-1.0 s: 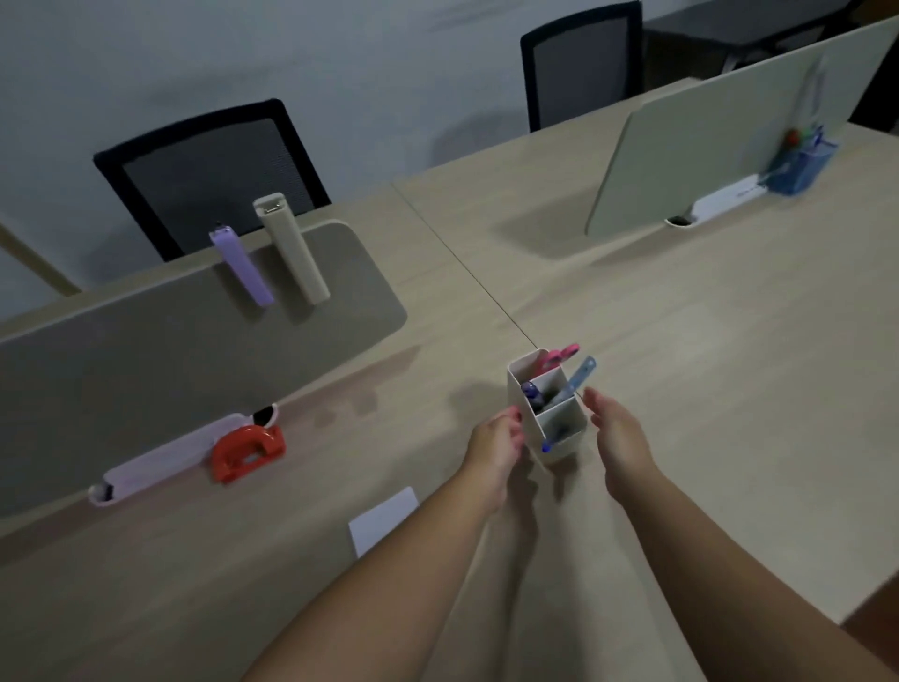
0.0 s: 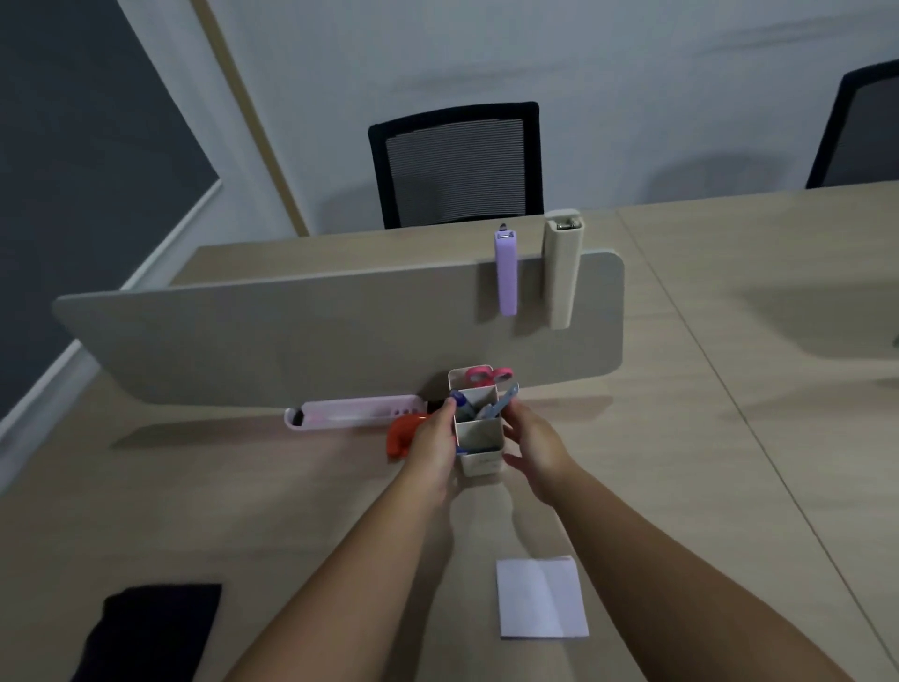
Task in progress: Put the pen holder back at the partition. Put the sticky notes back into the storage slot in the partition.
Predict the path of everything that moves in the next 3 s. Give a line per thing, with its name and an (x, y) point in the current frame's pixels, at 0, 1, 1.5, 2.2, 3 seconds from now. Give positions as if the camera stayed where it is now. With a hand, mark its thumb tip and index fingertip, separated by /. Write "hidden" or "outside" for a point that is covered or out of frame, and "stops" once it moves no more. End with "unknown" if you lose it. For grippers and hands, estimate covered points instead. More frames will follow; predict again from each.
pale lilac sticky notes: (541, 598) (541, 618) (505, 616) (330, 448) (344, 400)
left hand: (458, 402)/(481, 410) (532, 636)/(522, 568) (493, 617)/(486, 584) (313, 457)/(315, 450) (327, 407)/(320, 409)
right hand: (505, 401)/(483, 404) (552, 642)/(555, 569) (523, 612)/(515, 597) (373, 443)/(371, 440) (383, 394)/(390, 394)

